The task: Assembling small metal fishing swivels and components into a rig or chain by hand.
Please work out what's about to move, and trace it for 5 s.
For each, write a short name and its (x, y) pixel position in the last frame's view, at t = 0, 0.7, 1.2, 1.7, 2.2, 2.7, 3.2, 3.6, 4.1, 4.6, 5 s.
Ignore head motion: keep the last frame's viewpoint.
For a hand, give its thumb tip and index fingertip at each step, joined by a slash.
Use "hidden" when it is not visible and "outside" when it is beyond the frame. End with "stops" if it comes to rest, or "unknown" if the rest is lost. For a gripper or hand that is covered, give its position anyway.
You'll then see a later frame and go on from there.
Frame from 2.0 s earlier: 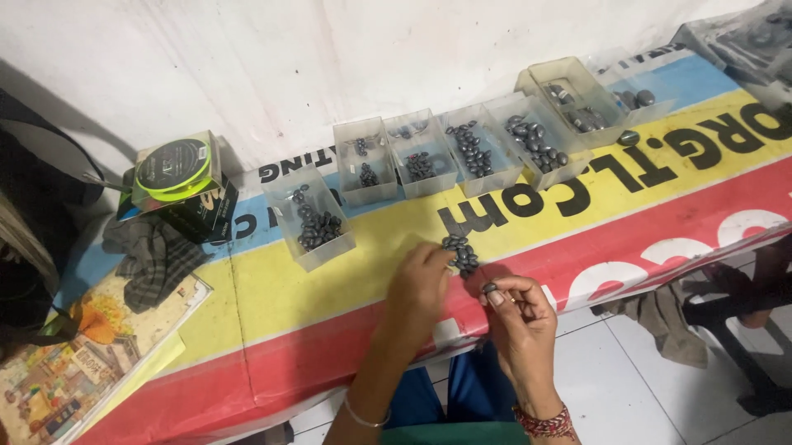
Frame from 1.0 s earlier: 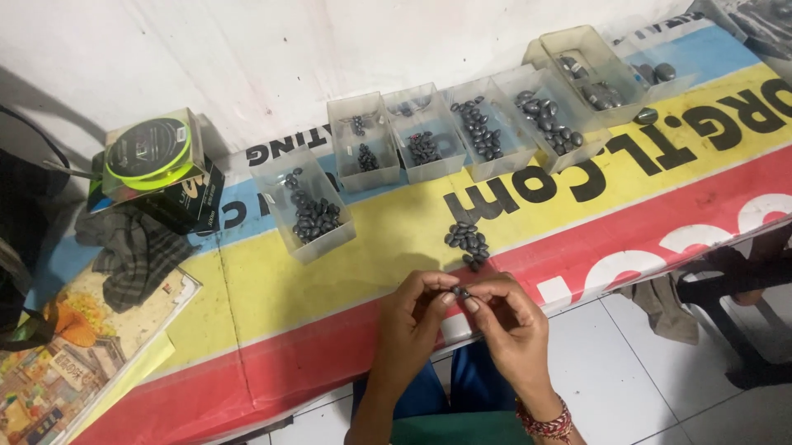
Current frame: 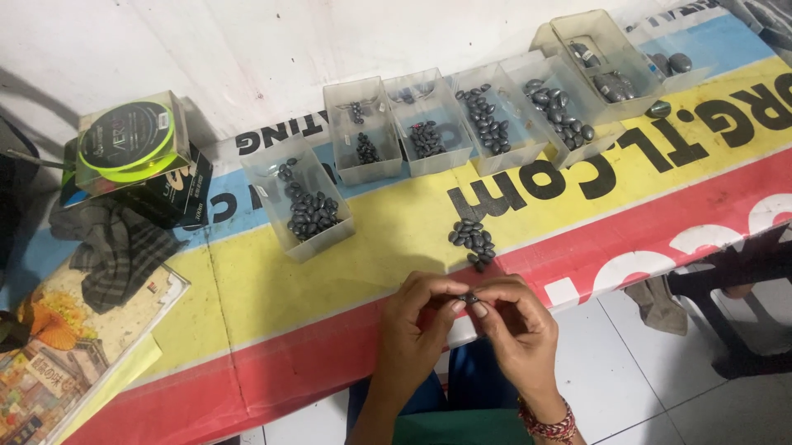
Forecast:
dark oval lead sinker: (471, 298) (500, 289) (502, 295) (485, 304) (482, 304) (486, 302) (488, 305) (479, 300) (472, 297) (513, 273) (509, 276)
dark oval lead sinker: hidden hidden hidden hidden hidden hidden (467, 255) (466, 292) (464, 296) (330, 216) hidden
left hand: (457, 299)/(465, 291) (414, 253)/(417, 238) (453, 256)/(459, 247) (466, 302)/(470, 292) (431, 290)/(435, 285) (424, 237)/(427, 221) (459, 255)/(464, 252) (461, 297)/(466, 285) (460, 301)/(464, 287) (329, 236)/(329, 218) (454, 249)/(458, 234)
right hand: (477, 305)/(476, 294) (503, 295)/(504, 286) (506, 302)/(506, 292) (490, 312)/(488, 301) (487, 312)/(484, 304) (490, 311)/(488, 303) (493, 312)/(491, 304) (485, 306)/(483, 297) (478, 304)/(474, 295) (516, 282)/(516, 271) (514, 284)/(512, 277)

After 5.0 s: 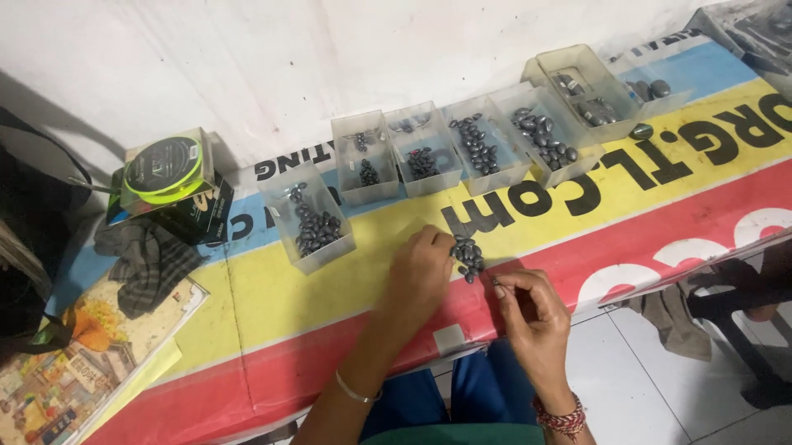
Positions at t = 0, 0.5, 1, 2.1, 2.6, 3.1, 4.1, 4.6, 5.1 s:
dark oval lead sinker: (495, 281) (498, 286) (466, 281) (484, 277) (479, 278) (460, 286) (456, 285) (459, 285) (463, 286)
dark oval lead sinker: hidden (459, 259) (459, 280) hidden hidden hidden hidden hidden hidden
dark oval lead sinker: hidden hidden hidden hidden (470, 274) (454, 284) (450, 282) (453, 286) (458, 286)
left hand: (449, 258)/(453, 245) (452, 264)/(466, 249) (451, 284)/(464, 269) (438, 241)/(455, 224) (455, 271)/(465, 268) (450, 292)/(456, 273) (448, 286)/(451, 279) (444, 287)/(454, 279) (455, 292)/(456, 289)
right hand: (499, 288)/(498, 281) (502, 290)/(497, 282) (472, 285)/(468, 277) (487, 284)/(484, 274) (483, 285)/(480, 275) (466, 291)/(461, 284) (459, 290)/(454, 279) (464, 289)/(462, 280) (467, 290)/(463, 284)

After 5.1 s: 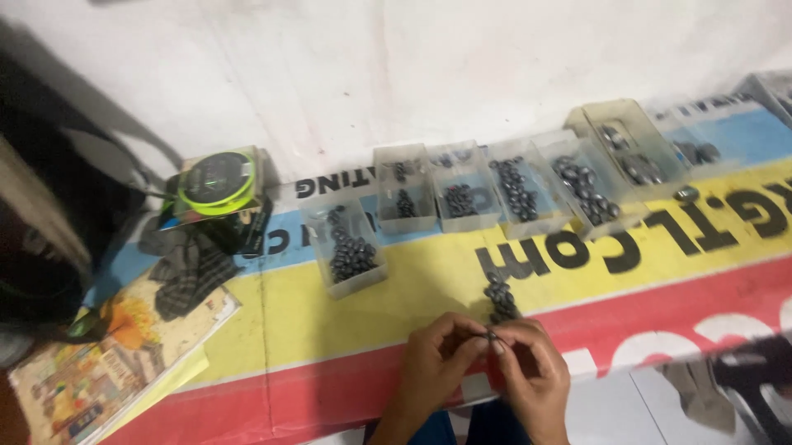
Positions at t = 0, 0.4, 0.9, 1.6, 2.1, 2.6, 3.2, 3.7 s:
dark oval lead sinker: (493, 336) (497, 339) (493, 347) (492, 358) (489, 349) (477, 350) (468, 347) (467, 349)
dark oval lead sinker: hidden hidden hidden hidden (482, 348) (468, 349) (460, 346) (460, 349)
left hand: (483, 340)/(484, 337) (405, 296)/(409, 288) (395, 360)/(402, 355) (482, 286)/(492, 281) (477, 349)/(487, 344) (461, 351)/(465, 342) stops
right hand: (497, 341)/(493, 335) (501, 344)/(496, 335) (493, 349)/(492, 343) (494, 358)/(493, 353) (493, 354)/(490, 346) (480, 354)/(476, 347) (473, 353)/(470, 345) (473, 356)/(470, 347)

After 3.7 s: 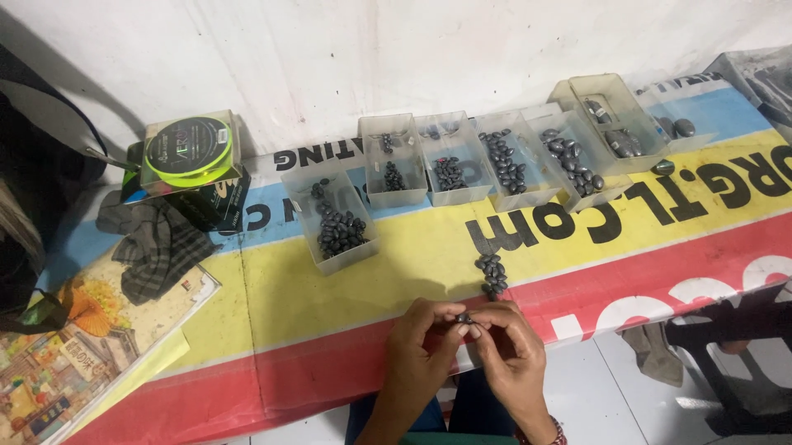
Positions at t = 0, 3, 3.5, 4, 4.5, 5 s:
dark oval lead sinker: (468, 319) (499, 274) (515, 266) (518, 268) (511, 279) (510, 277)
right hand: (474, 326)/(471, 317) (503, 282)/(499, 271) (521, 274)/(518, 261) (524, 276)/(521, 264) (513, 286)/(511, 274) (514, 285)/(512, 273)

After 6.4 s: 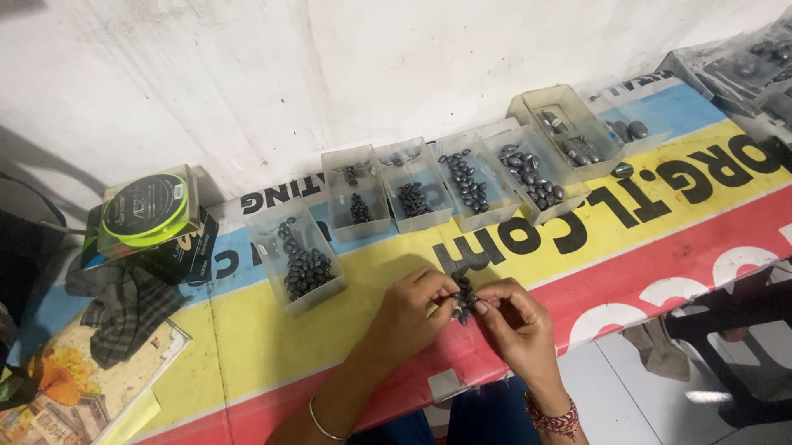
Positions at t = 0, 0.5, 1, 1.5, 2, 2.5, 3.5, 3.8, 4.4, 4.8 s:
dark oval lead sinker: (475, 299) (468, 301) (488, 287) (481, 289) (473, 295) (470, 298) (483, 286) (479, 289) (467, 294) (470, 294)
left hand: (448, 300)/(453, 294) (454, 305)/(458, 298) (313, 249)/(315, 242) (450, 274)/(452, 276) (451, 297)/(456, 292) (455, 301)/(459, 297) (449, 282)/(464, 269) (451, 287)/(457, 283) (450, 292)/(451, 291) (322, 252)/(323, 245)
right hand: (478, 305)/(474, 294) (473, 307)/(468, 295) (493, 295)/(492, 285) (485, 296)/(482, 286) (476, 302)/(472, 293) (472, 305)/(469, 294) (488, 291)/(485, 283) (483, 293)/(479, 285) (474, 299)/(470, 292) (476, 299)/(472, 291)

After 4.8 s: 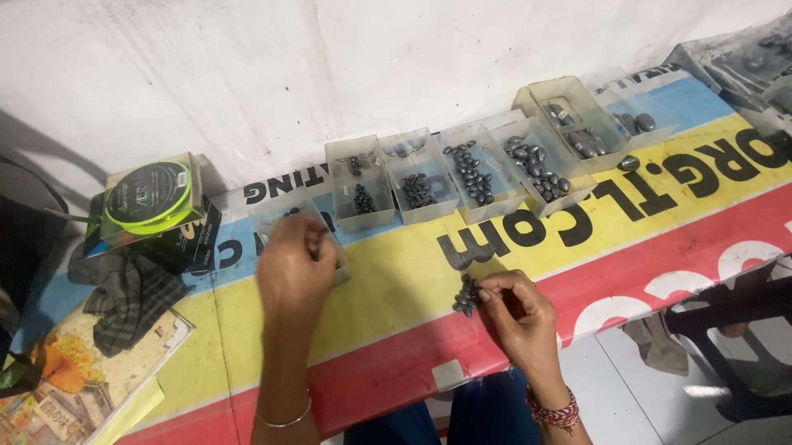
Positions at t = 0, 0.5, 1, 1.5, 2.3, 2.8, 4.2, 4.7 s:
dark oval lead sinker: (478, 288) hidden hidden hidden hidden hidden hidden (459, 285)
left hand: (328, 244)/(329, 237) (445, 286)/(454, 286) unknown
right hand: (483, 293)/(480, 284) (481, 290)/(472, 276) (475, 289)/(470, 279) (476, 291)/(470, 280) (475, 283)/(462, 277) (469, 286)/(465, 274) (473, 288)/(464, 278) (463, 291)/(458, 276)

